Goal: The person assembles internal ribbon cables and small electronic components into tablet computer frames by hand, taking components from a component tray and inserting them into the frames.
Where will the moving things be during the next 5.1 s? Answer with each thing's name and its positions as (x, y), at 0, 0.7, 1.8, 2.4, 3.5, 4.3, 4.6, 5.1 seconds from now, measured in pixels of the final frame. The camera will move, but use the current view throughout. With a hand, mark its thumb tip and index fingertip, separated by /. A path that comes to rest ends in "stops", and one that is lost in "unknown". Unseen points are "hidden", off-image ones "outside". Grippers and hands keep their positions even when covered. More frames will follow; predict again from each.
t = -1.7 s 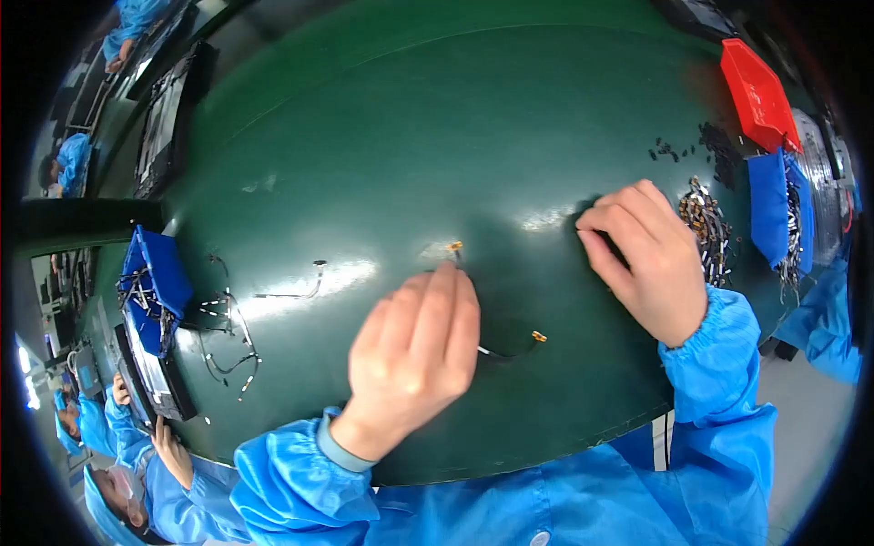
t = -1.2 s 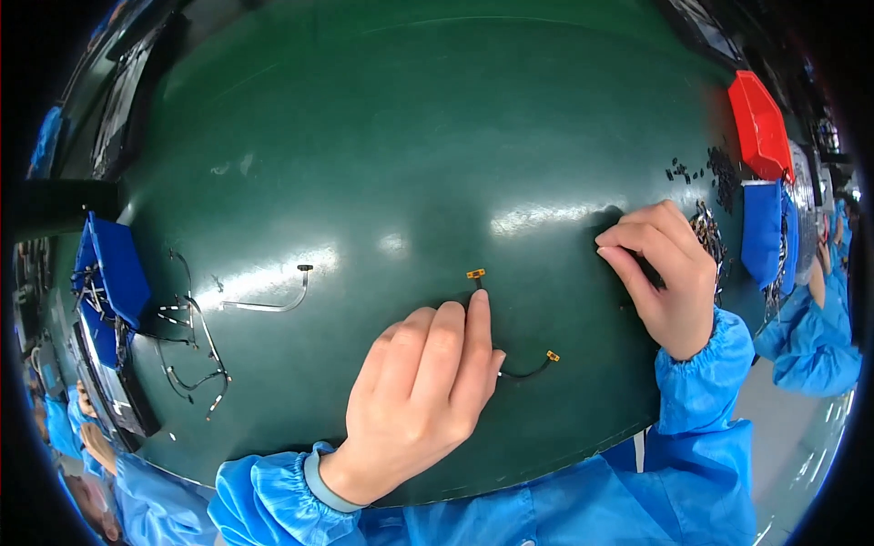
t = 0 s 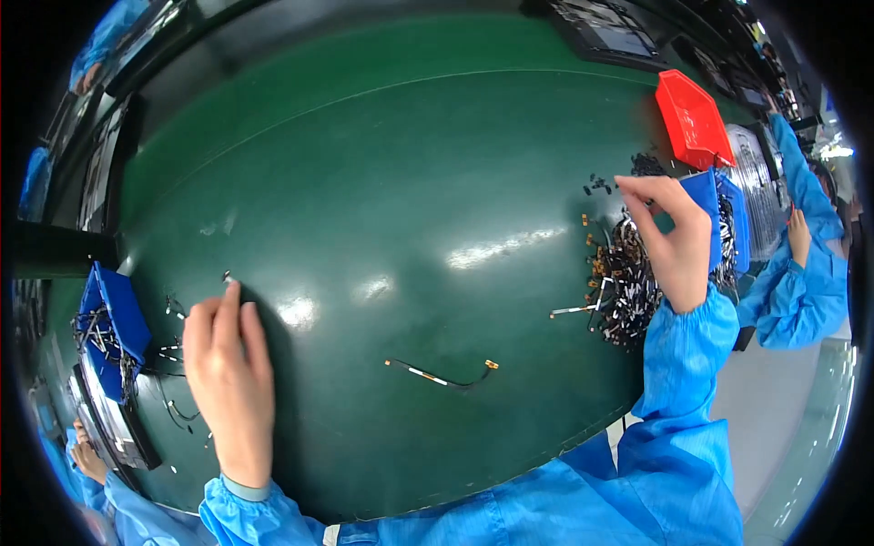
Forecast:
black ribbon cable with gold connector: (324, 321) (213, 317) stops
black ribbon cable with gold connector: (453, 384) (434, 385) (442, 392) (443, 392) (446, 391) (442, 393) (458, 380) (487, 356)
small black rubber cap: hidden (503, 293) (512, 295) (498, 301) (512, 323) (501, 326) (501, 342) (496, 345)
left hand: (242, 311)/(232, 289) (465, 417)/(474, 387) (488, 419)/(482, 379) (484, 411)/(482, 372) stops
right hand: (631, 198)/(625, 180) (534, 279)/(539, 267) (543, 292)/(521, 283) (536, 297)/(518, 292) (526, 330)/(517, 313) (518, 334)/(509, 315) (533, 346)/(522, 322) (507, 351)/(499, 333)

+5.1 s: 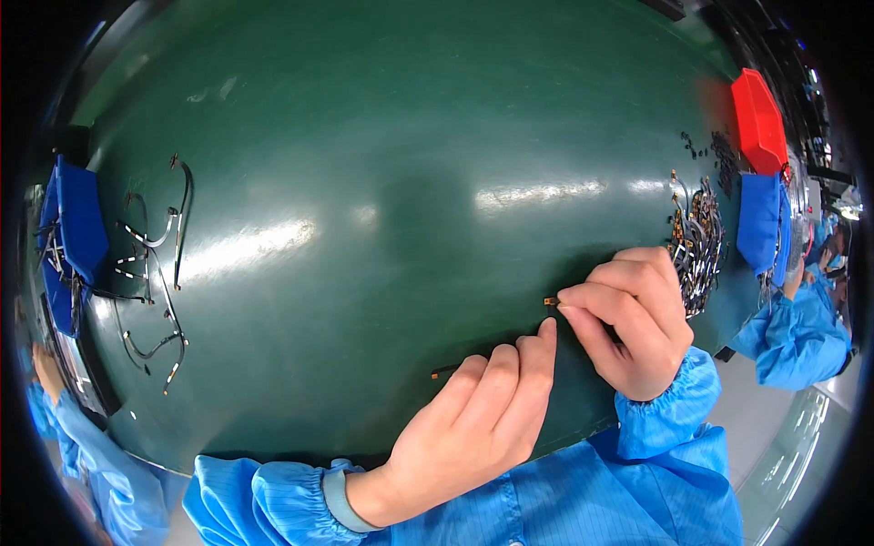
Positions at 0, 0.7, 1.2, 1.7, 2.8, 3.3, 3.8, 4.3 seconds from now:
black ribbon cable with gold connector: (549, 313) (546, 324) (700, 384) (716, 399) outside (452, 138) (447, 389) (410, 256)
black tablet frame with silver battery: hidden outside outside outside outside outside (489, 231) (489, 231)
left hand: (527, 379)/(534, 332) (519, 397)/(537, 347) (621, 441)/(634, 390) (680, 437)/(707, 381) outside (429, 192)/(458, 194) (435, 442)/(450, 422) (336, 377)/(327, 350)
right hand: (568, 310)/(575, 286) (552, 315)/(556, 295) (724, 366)/(735, 337) (709, 404)/(740, 380) (727, 64)/(724, 50) outside (534, 348)/(464, 318) (429, 230)/(402, 220)

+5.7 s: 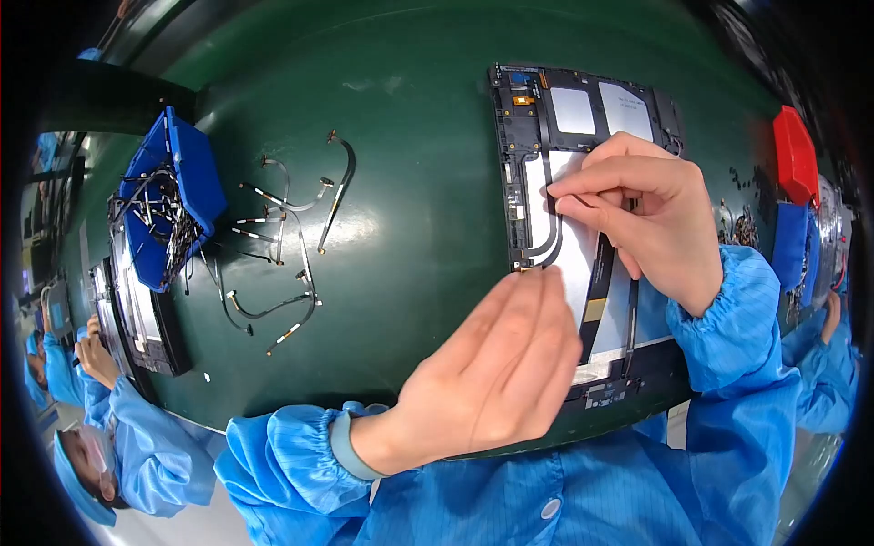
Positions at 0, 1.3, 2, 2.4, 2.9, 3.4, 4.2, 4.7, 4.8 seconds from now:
black ribbon cable with gold connector: (554, 235) (539, 252) outside hidden hidden hidden hidden hidden hidden
black ribbon cable with gold connector: hidden hidden hidden hidden hidden (642, 277) (634, 252) (653, 256) (655, 254)
black tablet frame with silver battery: (598, 232) (591, 232) (473, 16) outside outside stops
small black rubber cap: hidden hidden hidden hidden hidden hidden (727, 207) (690, 234) (691, 234)
left hand: (532, 317)/(539, 299) (538, 343)/(538, 313) (352, 23)/(351, 12) outside (596, 147)/(636, 93) (617, 375)/(666, 351) (600, 289)/(632, 256) (633, 291)/(646, 269) (632, 295)/(651, 267)
right hand: (572, 208)/(555, 188) (573, 273)/(570, 212) (712, 276)/(713, 258) (706, 286)/(706, 263) (730, 212)/(729, 194) (660, 243)/(658, 229) (729, 218)/(734, 213) (707, 251)/(714, 237) (701, 248)/(712, 236)

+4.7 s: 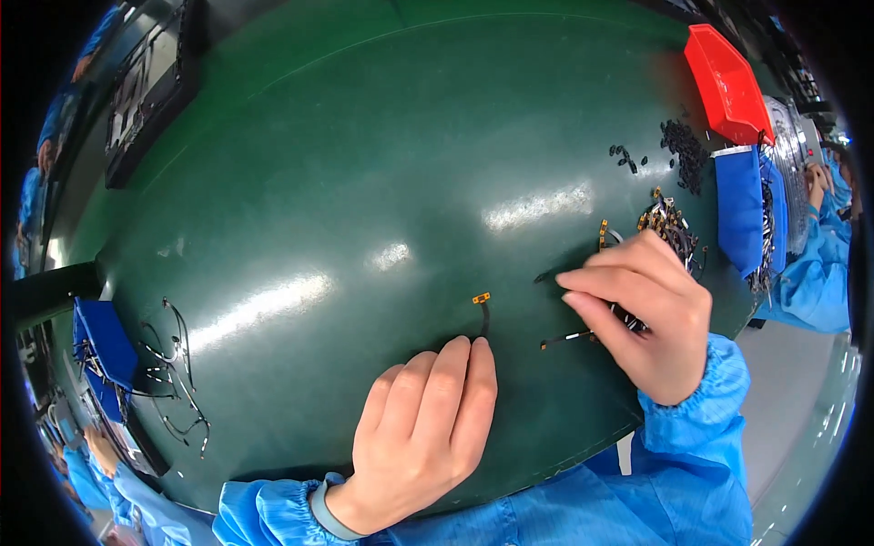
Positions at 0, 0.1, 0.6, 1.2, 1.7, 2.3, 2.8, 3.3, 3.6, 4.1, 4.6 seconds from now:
black ribbon cable with gold connector: (485, 325) (488, 321) (486, 321) (488, 317) (486, 317) (535, 418) (559, 500) (586, 438) (598, 483) (197, 19) (204, 61)
small black rubber cap: (542, 277) (544, 276) (551, 276) (483, 304) (484, 303) hidden hidden hidden hidden hidden hidden
left hand: (459, 378)/(471, 348) (462, 380)/(477, 345) (454, 382)/(476, 336) (459, 377)/(474, 337) (451, 375)/(472, 334) (451, 453)/(472, 404) (523, 506)/(560, 468) (544, 489)/(580, 444) (577, 490)/(602, 452) (205, 27)/(225, 27) (209, 72)/(218, 71)
right hand: (579, 288)/(581, 270) (567, 288)/(576, 272) (573, 285)/(573, 258) (501, 305)/(490, 285) (525, 318)/(493, 296) (575, 372)/(585, 358) (575, 508)/(590, 522) (647, 476)/(655, 485) (608, 477)/(626, 499) (731, 80)/(726, 69) outside

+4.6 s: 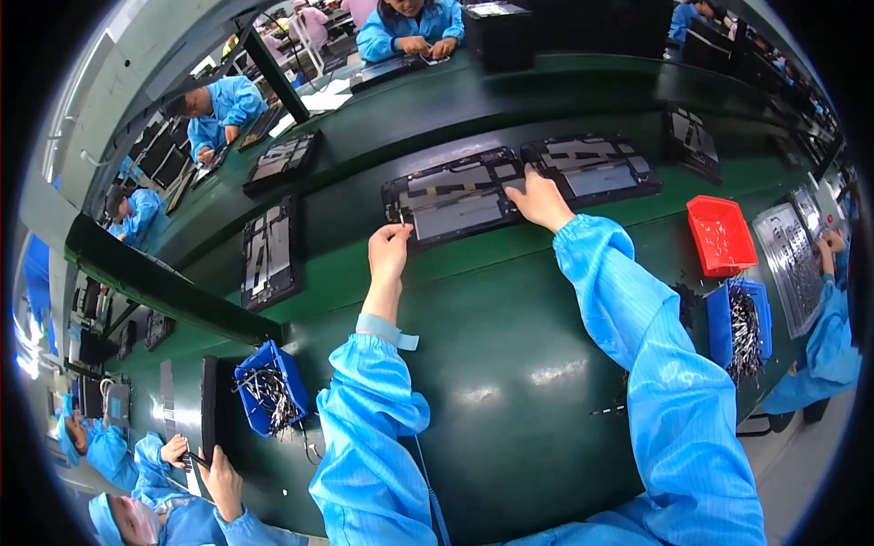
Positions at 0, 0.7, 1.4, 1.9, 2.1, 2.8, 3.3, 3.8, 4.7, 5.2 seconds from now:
black ribbon cable with gold connector: (403, 218) (517, 474) (489, 417) (492, 425) (492, 425) (494, 422) (494, 412) (489, 413) (470, 414) hidden
black tablet frame with silver battery: (457, 195) (510, 400) (503, 403) (503, 403) (503, 403) (503, 403) (503, 403) (503, 403) (507, 406) (347, 235)
left hand: (407, 229)/(411, 229) (496, 515)/(506, 513) (473, 485)/(456, 454) (453, 459)/(462, 436) (457, 455)/(464, 439) (455, 452)/(464, 437) (476, 452)/(482, 448) (488, 446)/(480, 447) (484, 481)/(451, 442) (309, 257)/(311, 254)
right hand: (506, 190)/(522, 166) (526, 320)/(486, 291) (485, 407)/(481, 403) (492, 417)/(482, 410) (491, 419)/(480, 410) (494, 404)/(481, 389) (494, 397)/(480, 389) (490, 397)/(477, 391) (552, 428)/(563, 378) (572, 432)/(560, 401)

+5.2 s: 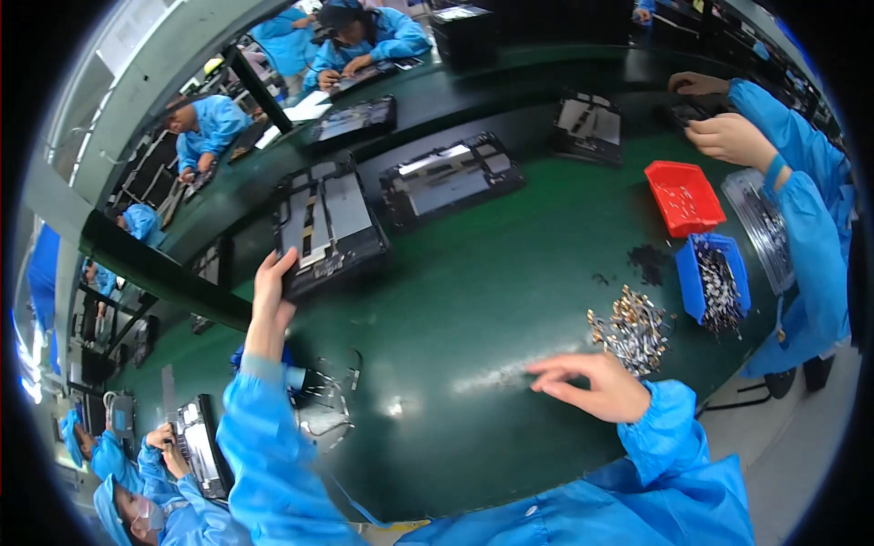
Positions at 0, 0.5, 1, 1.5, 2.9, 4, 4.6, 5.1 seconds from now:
black ribbon cable with gold connector: hidden hidden hidden hidden (574, 404) (568, 392) (551, 440) (525, 429)
black tablet frame with silver battery: (451, 177) (444, 176) (451, 176) (490, 325) (458, 327) (451, 336) stops
small black rubber cap: hidden hidden hidden hidden hidden (566, 349) (571, 368) hidden
left hand: (292, 248)/(293, 247) (373, 197)/(350, 205) (385, 190)/(385, 188) (474, 436)/(470, 412) (513, 422)/(517, 371) (558, 403)/(559, 390) (570, 418)/(557, 414) (566, 434)/(561, 424)
right hand: (548, 389)/(534, 360) (612, 356)/(605, 347) (618, 284)/(619, 279) (604, 318)/(595, 308) (589, 378)/(589, 372) (581, 353)/(577, 346) (597, 364)/(589, 353) (581, 376)/(585, 361)

